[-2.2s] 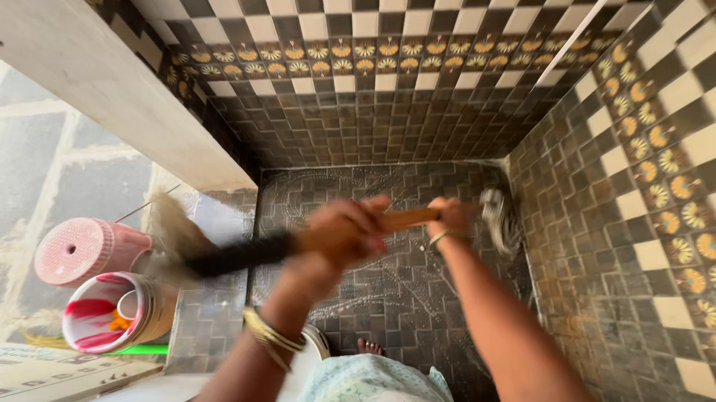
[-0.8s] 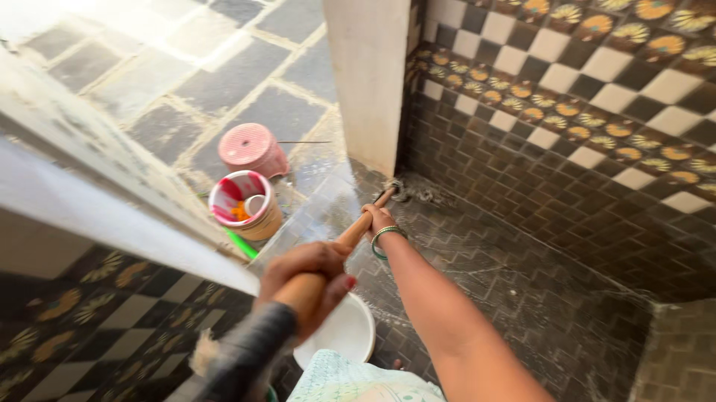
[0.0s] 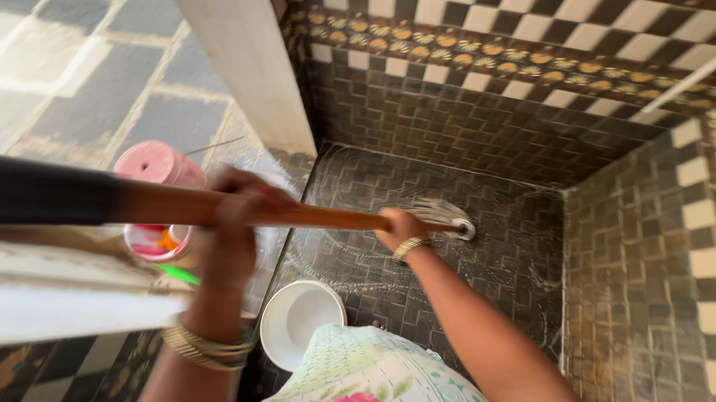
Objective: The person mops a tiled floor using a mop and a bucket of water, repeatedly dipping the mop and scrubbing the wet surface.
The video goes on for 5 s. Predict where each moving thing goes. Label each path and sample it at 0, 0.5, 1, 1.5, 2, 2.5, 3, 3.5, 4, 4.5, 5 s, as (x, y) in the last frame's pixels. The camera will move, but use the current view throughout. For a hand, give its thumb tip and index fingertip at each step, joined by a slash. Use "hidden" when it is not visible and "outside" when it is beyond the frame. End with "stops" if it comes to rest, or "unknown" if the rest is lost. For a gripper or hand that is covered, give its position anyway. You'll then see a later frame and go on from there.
string mop with wooden handle: (364, 221) (388, 316) (188, 321) (253, 346) (469, 371) (385, 389) (134, 347) (197, 327) (218, 286) (180, 288) (182, 303)
left hand: (257, 188)/(260, 190) (306, 309)/(298, 307) outside outside (459, 382)/(444, 356) outside outside (57, 317)/(51, 328) (104, 324)/(104, 329) (118, 359)/(120, 360) (92, 382)/outside
right hand: (377, 226)/(385, 230) (420, 314)/(424, 314) (254, 293)/(254, 280) (298, 310)/(297, 299) (480, 369)/(476, 353) (402, 364)/(403, 364) (195, 310)/(194, 294) (261, 323)/(260, 318) (267, 274)/(267, 265) (212, 260)/(200, 252) (227, 274)/(215, 272)

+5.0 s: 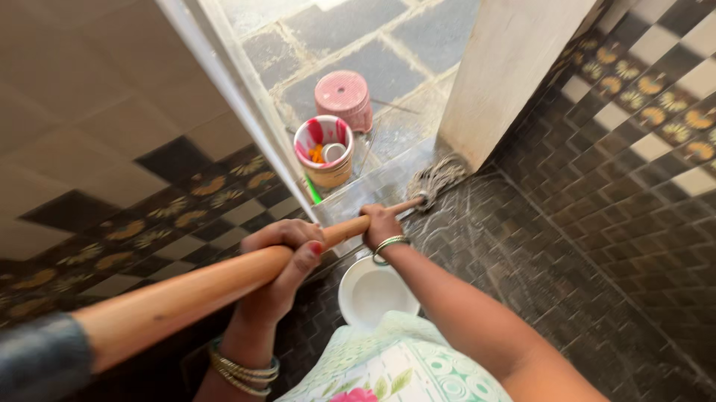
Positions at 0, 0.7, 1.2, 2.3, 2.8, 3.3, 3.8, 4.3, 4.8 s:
string mop with wooden handle: (350, 228) (393, 183) (390, 161) (363, 178) (337, 188) (330, 204) (329, 200) (312, 231) (305, 215)
left hand: (318, 246)/(306, 262) (384, 202)/(367, 203) (376, 159)/(371, 165) (317, 164)/(320, 171) (292, 189)/(292, 199) (257, 182)/(255, 193) (276, 191)/(285, 203) (227, 221)/(222, 232) (232, 220)/(227, 226)
right hand: (367, 227)/(360, 218) (406, 186)/(401, 178) (394, 168)/(389, 166) (376, 183)/(369, 180) (350, 186)/(342, 183) (349, 210)/(343, 206) (342, 203)/(336, 200) (336, 240)/(328, 235) (325, 215)/(321, 211)

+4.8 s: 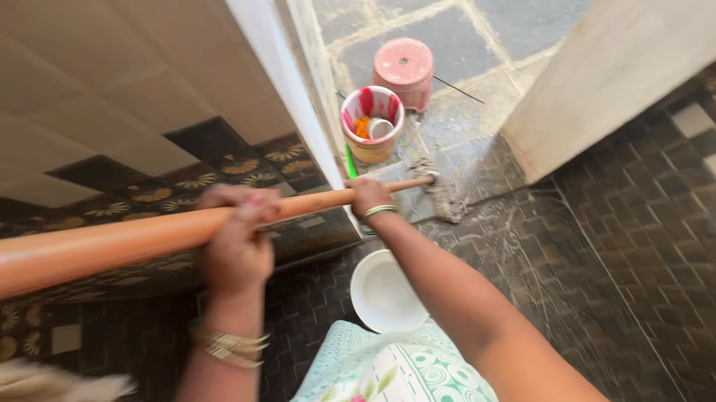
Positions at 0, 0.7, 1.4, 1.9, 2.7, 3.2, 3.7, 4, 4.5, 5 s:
string mop with wooden handle: (333, 199) (312, 206) (315, 154) (337, 228) (351, 234) (343, 268) (337, 282) (306, 306) (371, 274) (327, 309)
left hand: (254, 200)/(247, 207) (265, 215)/(261, 231) (318, 150)/(311, 169) (295, 228)/(300, 254) (352, 286)/(354, 301) (282, 320)/(282, 342) (231, 372)/(232, 380) (213, 378)/(221, 385) (323, 318)/(322, 327) outside
right hand: (353, 197)/(350, 192) (330, 204)/(322, 197) (344, 195)/(335, 188) (343, 228)/(330, 218) (344, 223)/(335, 212) (352, 252)/(339, 239) (355, 256)/(341, 246) (320, 285)/(313, 282) (388, 258)/(379, 251) (333, 293)/(327, 288)

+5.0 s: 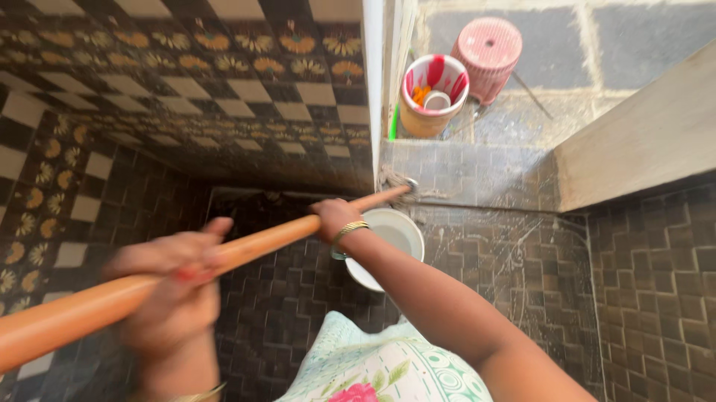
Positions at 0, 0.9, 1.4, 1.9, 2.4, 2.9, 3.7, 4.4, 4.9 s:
string mop with wooden handle: (302, 228) (303, 231) (358, 209) (378, 193) (359, 191) (365, 214) (339, 233) (460, 268) (531, 251)
left hand: (187, 273)/(186, 278) (210, 287)/(216, 287) (286, 247)/(284, 242) (318, 222)/(317, 222) (311, 225)/(308, 223) (313, 249)/(319, 249) (282, 371)/(270, 359) (476, 367)/(462, 370) (568, 336)/(556, 330)
right hand: (319, 225)/(315, 219) (325, 227)/(318, 216) (383, 202)/(379, 199) (394, 193)/(387, 186) (374, 189)/(376, 174) (375, 207)/(373, 198) (354, 215)/(356, 193) (452, 245)/(445, 234) (519, 226)/(510, 221)

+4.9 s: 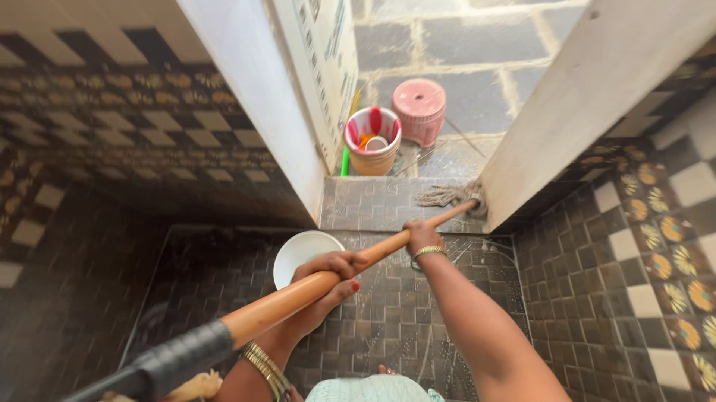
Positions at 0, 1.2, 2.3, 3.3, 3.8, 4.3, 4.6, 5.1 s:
string mop with wooden handle: (392, 243) (261, 252) (298, 214) (288, 220) (212, 222) (356, 236) (356, 247) (193, 241)
left hand: (361, 285)/(353, 281) (211, 318)/(197, 324) (224, 240)/(217, 245) (204, 246)/(199, 245) (111, 256)/(111, 260) (294, 249)/(296, 250) (292, 265)/(284, 258) (80, 278)/(78, 287)
right hand: (410, 235)/(404, 232) (295, 236)/(287, 229) (329, 216)/(326, 210) (326, 226)/(327, 217) (247, 232)/(245, 221) (382, 241)/(377, 232) (385, 246)/(382, 238) (245, 241)/(237, 230)

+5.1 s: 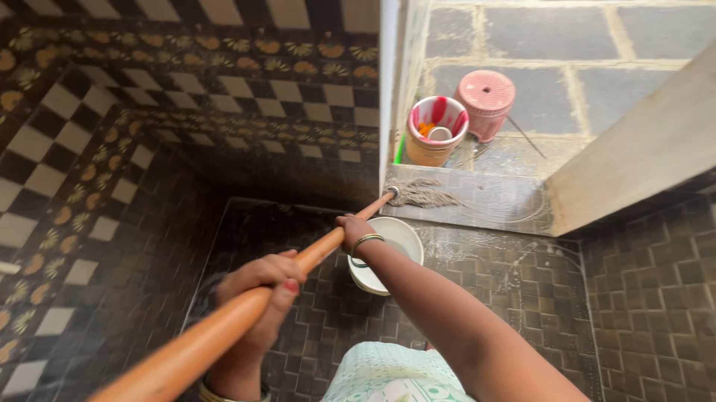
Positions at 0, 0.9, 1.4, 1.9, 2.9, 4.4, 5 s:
string mop with wooden handle: (329, 241) (442, 252) (314, 246) (389, 231) (333, 259) (379, 254) (458, 322)
left hand: (292, 279)/(289, 288) (408, 273)/(404, 267) (232, 271)/(245, 280) (336, 225)/(343, 224) (195, 307)/(205, 286) (270, 223)/(276, 222) (403, 259)/(421, 257)
right hand: (347, 242)/(339, 230) (463, 259)/(457, 247) (332, 246)/(329, 233) (404, 240)/(399, 230) (352, 258)/(354, 249) (386, 268)/(395, 255) (466, 351)/(486, 351)

